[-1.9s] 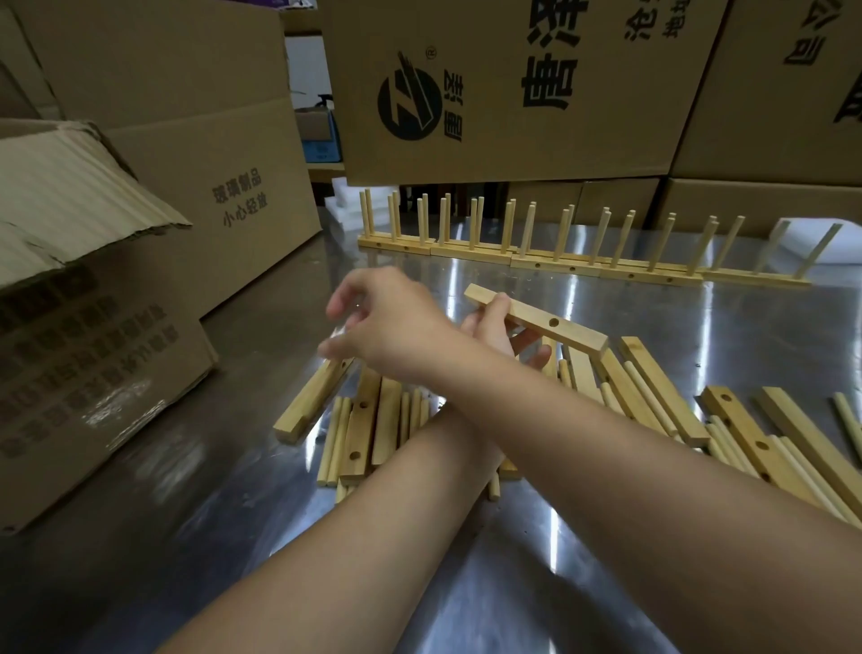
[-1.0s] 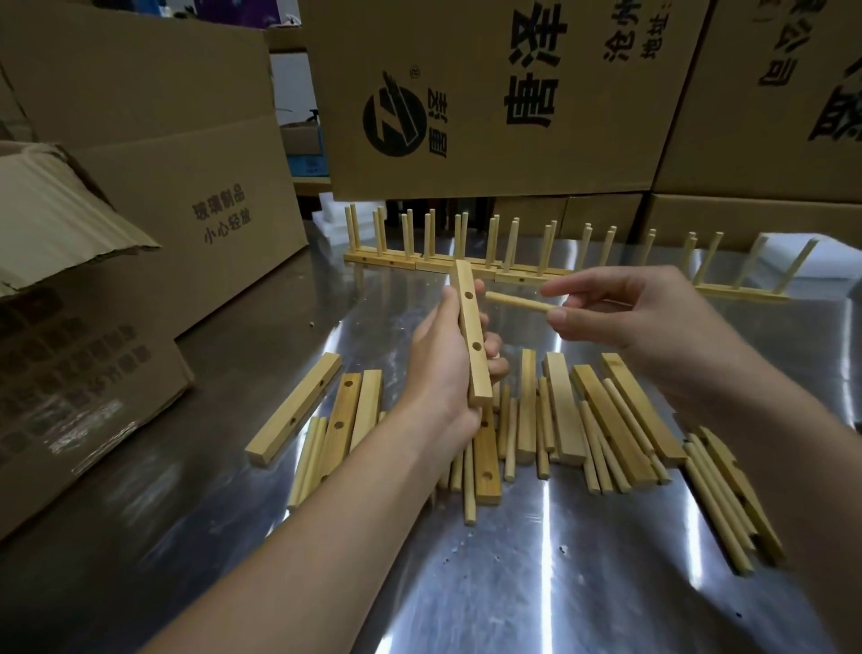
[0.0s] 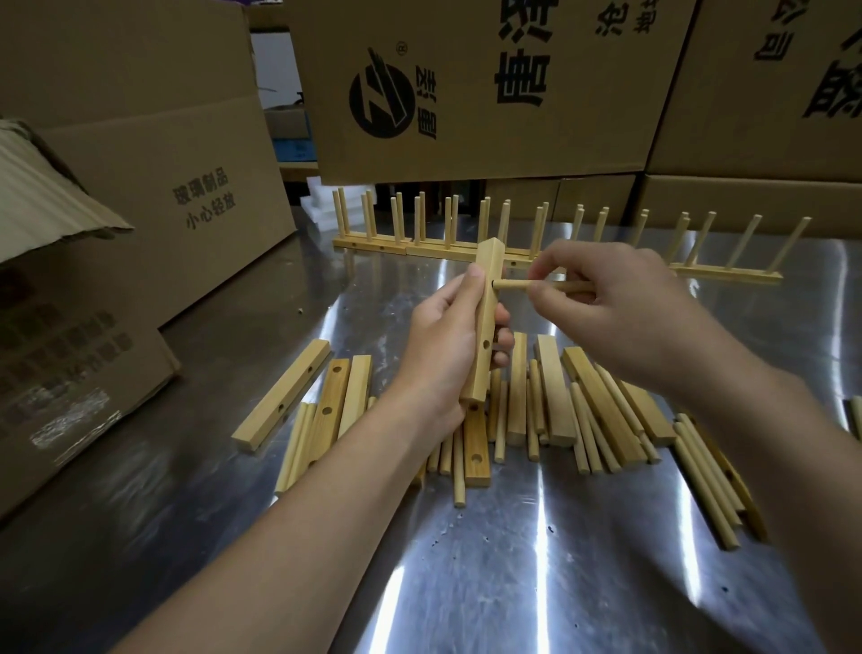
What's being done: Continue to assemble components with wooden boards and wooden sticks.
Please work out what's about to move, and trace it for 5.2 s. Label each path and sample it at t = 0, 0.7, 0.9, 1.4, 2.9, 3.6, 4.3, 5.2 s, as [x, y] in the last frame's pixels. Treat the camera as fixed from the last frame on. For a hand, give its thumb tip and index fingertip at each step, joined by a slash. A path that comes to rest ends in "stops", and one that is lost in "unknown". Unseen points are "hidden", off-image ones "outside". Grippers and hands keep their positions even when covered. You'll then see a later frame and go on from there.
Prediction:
wooden board with drilled holes: [482, 322] [489, 311] [485, 320] [480, 326] [523, 402] [498, 496] [503, 438] [502, 474]
round wooden stick: [543, 285] [552, 276] [552, 267] [556, 250] [584, 300] [564, 350] [561, 368] [574, 368]
left hand: [476, 269]/[503, 274] [483, 263]/[524, 282] [487, 277]/[509, 275] [476, 276]/[513, 278] [560, 269]/[578, 314] [550, 318]/[560, 374] [543, 335]/[550, 383] [578, 329]/[580, 365]
right hand: [528, 282]/[524, 287] [525, 273]/[517, 290] [541, 263]/[530, 279] [562, 251]/[563, 243] [598, 302]/[609, 338] [576, 346]/[581, 399] [578, 379]/[601, 396] [577, 349]/[593, 411]

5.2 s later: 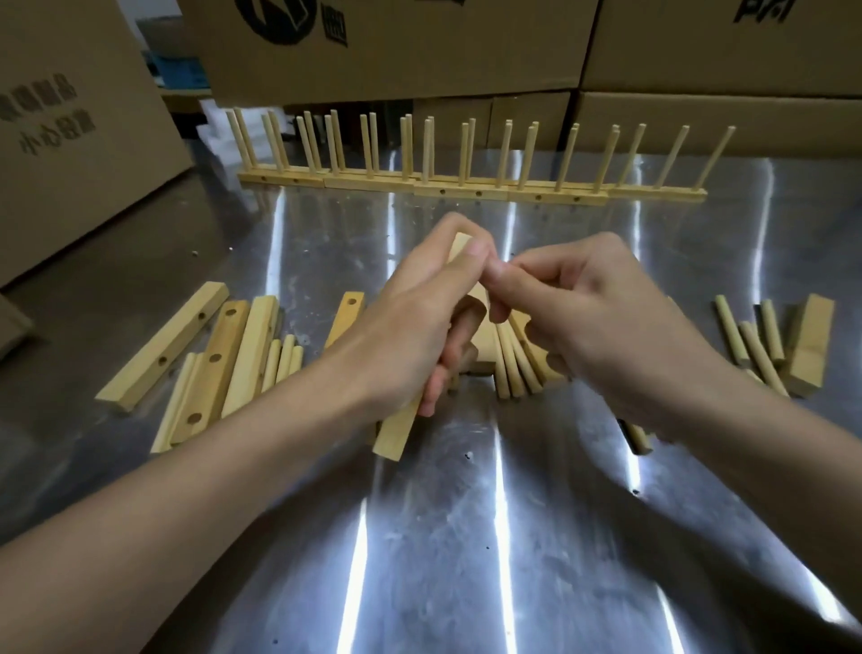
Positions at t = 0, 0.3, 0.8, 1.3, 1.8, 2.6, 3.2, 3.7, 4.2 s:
wooden board with drilled holes: [411, 405] [432, 365] [422, 379] [412, 372] [425, 393] [435, 365] [437, 369] [412, 361] [406, 457]
round wooden stick: [485, 283] [490, 283] [469, 293] [474, 290] hidden hidden [502, 273] [496, 265] [535, 326]
left hand: [485, 236]/[492, 279] [465, 248]/[495, 270] [461, 256]/[483, 296] [445, 240]/[472, 293] [478, 255]/[475, 310] [493, 239]/[492, 292] [438, 237]/[474, 268] [426, 246]/[472, 269] [476, 259]/[496, 335]
right hand: [485, 259]/[506, 328] [499, 287]/[517, 308] [484, 294]/[514, 317] [479, 288]/[527, 324] [482, 297]/[514, 372] [489, 275]/[525, 344] [519, 258]/[528, 294] [561, 260]/[529, 276] [489, 324]/[513, 320]

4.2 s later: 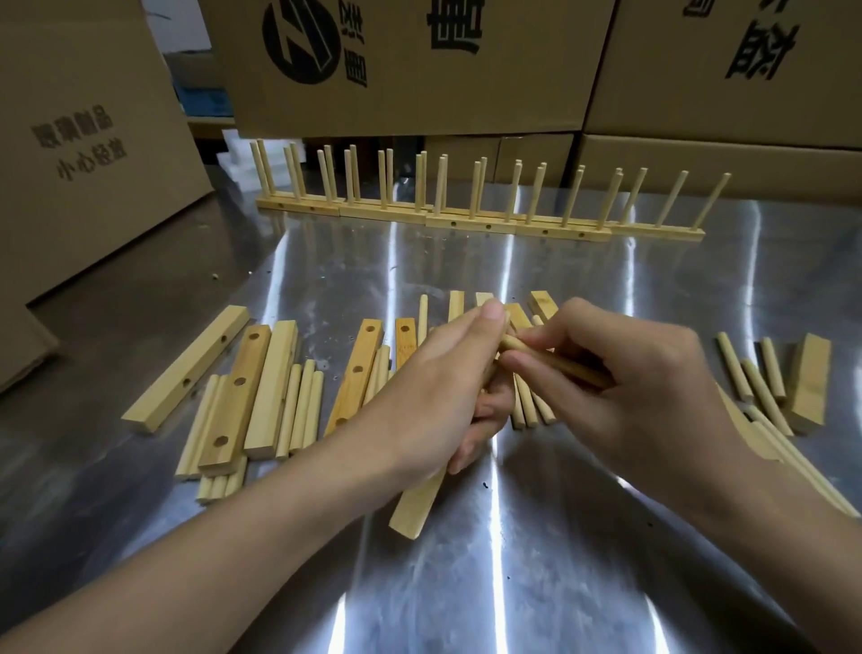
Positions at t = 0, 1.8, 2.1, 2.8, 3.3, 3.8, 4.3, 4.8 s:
wooden board with drilled holes: [428, 485] hidden hidden [478, 419] [441, 382] [438, 369] [448, 378] [447, 380]
round wooden stick: [555, 361] hidden hidden [540, 326] [495, 256] [528, 272] [557, 314] [555, 302]
round wooden stick: [197, 425] [197, 425] [287, 388] [573, 271] [529, 362] [519, 379] [532, 388] [529, 394]

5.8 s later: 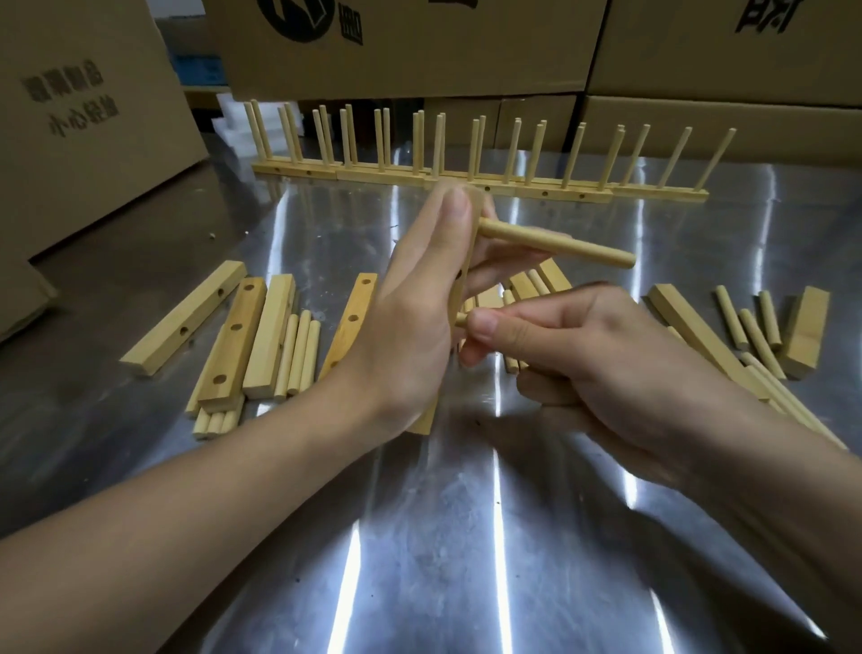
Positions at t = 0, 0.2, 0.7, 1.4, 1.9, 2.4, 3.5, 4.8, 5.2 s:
wooden board with drilled holes: [454, 307] [456, 320] [433, 324] [447, 338] [451, 341] [448, 346] [487, 251] [503, 234] [503, 228]
round wooden stick: [556, 243] [554, 254] [530, 246] [543, 255] [543, 259] [544, 274] [423, 137] [465, 187] [468, 175]
round wooden stick: [463, 320] [466, 333] [474, 314] [483, 323] [486, 327] [528, 350] [506, 191] [519, 276] [518, 270]
left hand: [454, 199]/[495, 242] [455, 211]/[501, 250] [443, 215]/[510, 247] [460, 232]/[506, 232] [460, 235]/[505, 239] [460, 237]/[508, 233] [404, 188]/[431, 166] [499, 204]/[486, 193] [504, 194]/[497, 185]
right hand: [476, 320]/[468, 367] [481, 335]/[468, 374] [496, 319]/[499, 327] [499, 323]/[484, 309] [494, 329]/[476, 323] [480, 341]/[454, 350] [510, 295]/[515, 272] [521, 306]/[491, 250] [528, 304]/[487, 250]

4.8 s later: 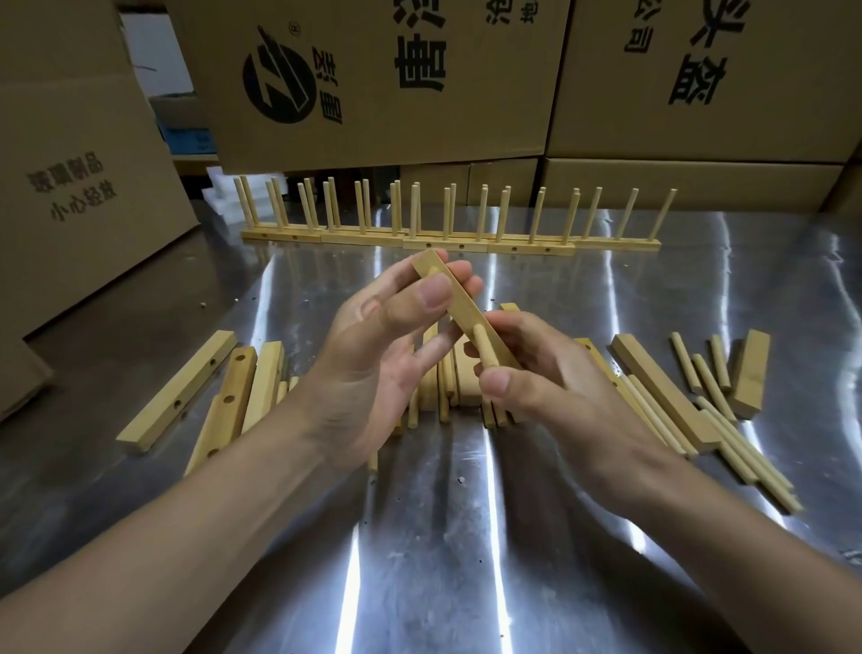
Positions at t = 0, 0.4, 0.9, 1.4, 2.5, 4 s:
wooden board with drilled holes: [469, 313] [468, 309] [463, 319] [465, 320] [482, 330] [514, 396]
round wooden stick: [434, 275] [435, 267] [433, 271] [440, 279] [431, 246] [453, 322]
round wooden stick: [485, 348] [483, 345] [473, 351] [479, 358] [496, 262] [528, 322]
left hand: [458, 304]/[455, 270] [462, 297]/[463, 265] [454, 291]/[449, 267] [470, 299]/[452, 267] [412, 296]/[421, 301] [475, 422]/[464, 258]
right hand: [486, 379]/[461, 321] [491, 380]/[458, 322] [474, 380]/[447, 326] [479, 396]/[460, 326] [511, 320]/[492, 334] [519, 422]/[515, 245]

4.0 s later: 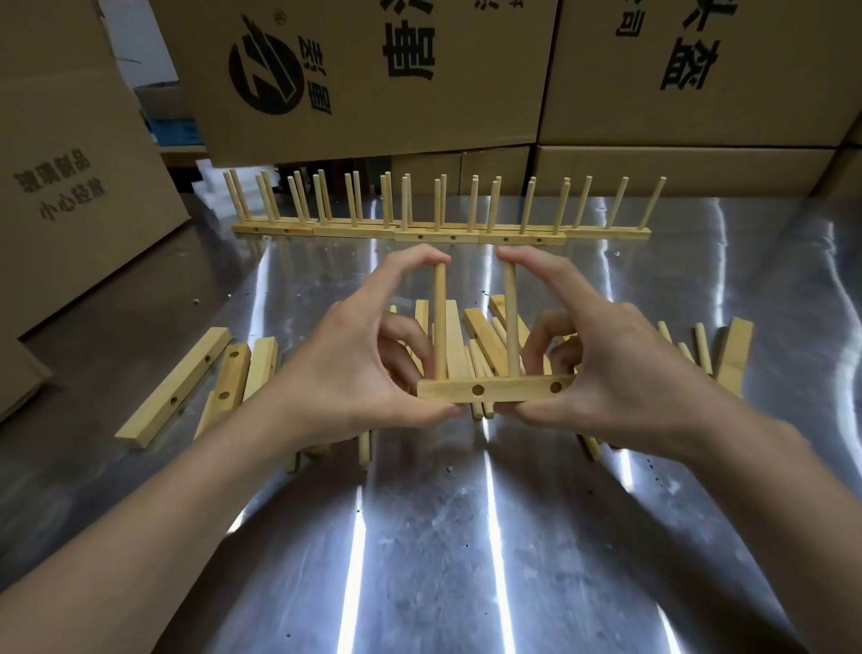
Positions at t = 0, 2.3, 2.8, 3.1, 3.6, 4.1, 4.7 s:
wooden board with drilled holes: [498, 390] hidden [505, 350] [449, 342] [361, 329] [373, 365] [385, 397]
round wooden stick: [439, 320] hidden [466, 261] [422, 248] [349, 226] [396, 257] [408, 291]
round wooden stick: [512, 318] hidden [528, 286] [471, 274] [383, 255] [418, 303] [418, 332]
round wooden stick: hidden hidden hidden hidden [471, 303] [378, 408] [371, 429]
right hand: [504, 414]/[497, 244] [161, 489]/[166, 402] [128, 475]/[122, 438] unknown

